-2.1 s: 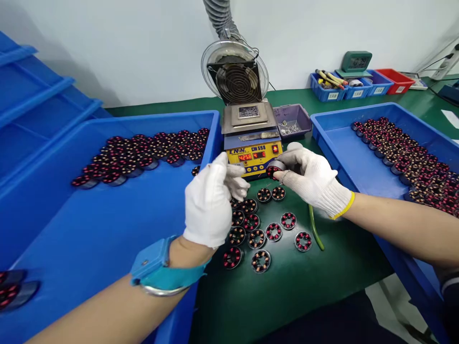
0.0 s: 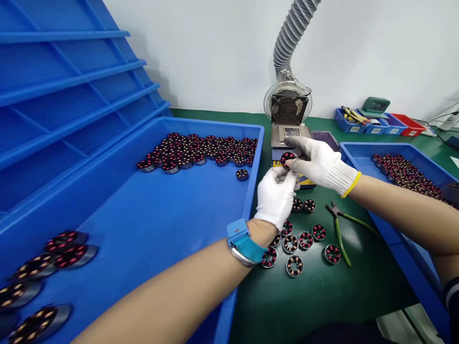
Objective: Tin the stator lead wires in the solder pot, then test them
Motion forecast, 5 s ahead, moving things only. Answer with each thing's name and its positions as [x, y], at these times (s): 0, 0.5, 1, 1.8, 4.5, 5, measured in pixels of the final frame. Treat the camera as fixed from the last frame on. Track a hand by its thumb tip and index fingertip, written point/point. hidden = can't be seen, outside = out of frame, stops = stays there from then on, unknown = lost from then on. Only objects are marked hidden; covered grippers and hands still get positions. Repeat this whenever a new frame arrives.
small stator with red windings: [288, 160] [299, 133] [303, 116] [303, 117] hidden hidden
large stator with copper windings: hidden hidden hidden hidden [296, 179] [308, 180]
left hand: [296, 171]/[293, 172] [301, 172]/[297, 173] [307, 177]/[305, 180] [313, 181]/[309, 185] [318, 193]/[306, 168] unknown
right hand: [287, 162]/[282, 145] [301, 135]/[298, 131] [300, 121]/[302, 118] [300, 122]/[302, 119] [313, 203]/[303, 177] unknown

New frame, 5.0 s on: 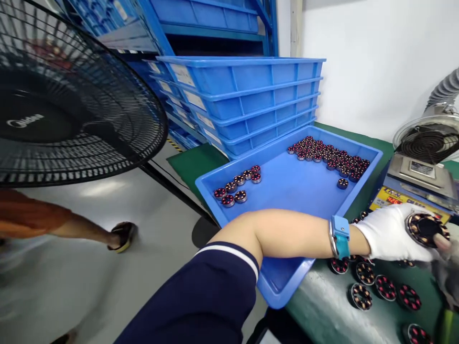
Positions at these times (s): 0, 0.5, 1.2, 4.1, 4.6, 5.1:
large stator with copper windings: [426, 220] [443, 231] [452, 215] hidden hidden hidden

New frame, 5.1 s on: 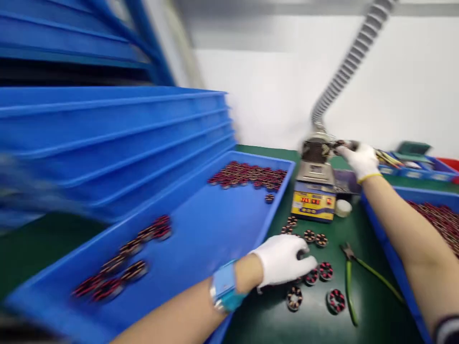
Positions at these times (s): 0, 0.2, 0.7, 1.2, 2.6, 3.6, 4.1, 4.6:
large stator with copper windings: hidden [344, 150] [330, 150] [299, 184] [323, 151] [322, 153] [284, 167] [271, 193]
left hand: [318, 262]/[307, 265] [319, 240]/[309, 252] [314, 218]/[306, 217] [296, 196]/[292, 205] [319, 219]/[315, 225] [321, 221]/[314, 226] [295, 198]/[282, 182] unknown

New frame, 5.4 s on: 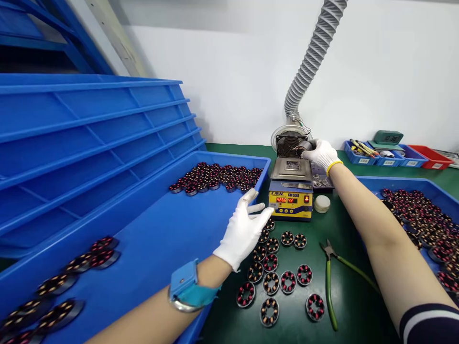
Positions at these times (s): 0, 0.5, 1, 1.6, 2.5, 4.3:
left hand: [272, 207]/[256, 190] [272, 208]/[259, 192] [273, 209]/[259, 192] [275, 209]/[261, 193] [274, 209]/[262, 194] [257, 231]/[245, 198]

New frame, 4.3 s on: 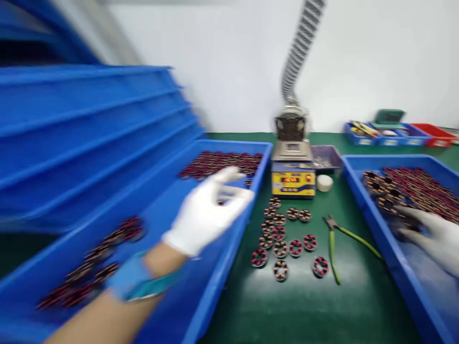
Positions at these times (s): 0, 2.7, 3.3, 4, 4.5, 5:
large stator with copper windings: hidden [280, 183] [303, 124] [296, 130] [294, 131] [300, 122]
left hand: [259, 203]/[245, 176] [276, 193]/[272, 215] [300, 208]/[290, 201] [306, 217]/[297, 208] [308, 222]/[300, 212] [297, 201]/[286, 193]

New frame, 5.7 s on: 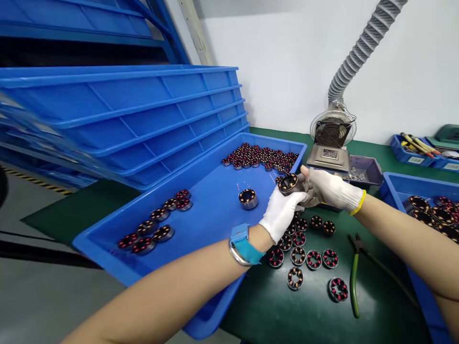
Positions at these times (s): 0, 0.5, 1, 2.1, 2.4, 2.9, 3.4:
large stator with copper windings: [289, 183] [307, 176] [327, 160] [344, 143] [342, 146] [340, 146] [344, 143]
left hand: [308, 194]/[303, 185] [313, 201]/[299, 180] [319, 203]/[306, 186] [323, 207]/[311, 188] stops
right hand: [293, 169]/[295, 186] [306, 173]/[307, 167] [327, 151]/[324, 154] [341, 149]/[350, 133] [339, 151]/[348, 135] [338, 154]/[343, 136] [340, 148]/[350, 133]

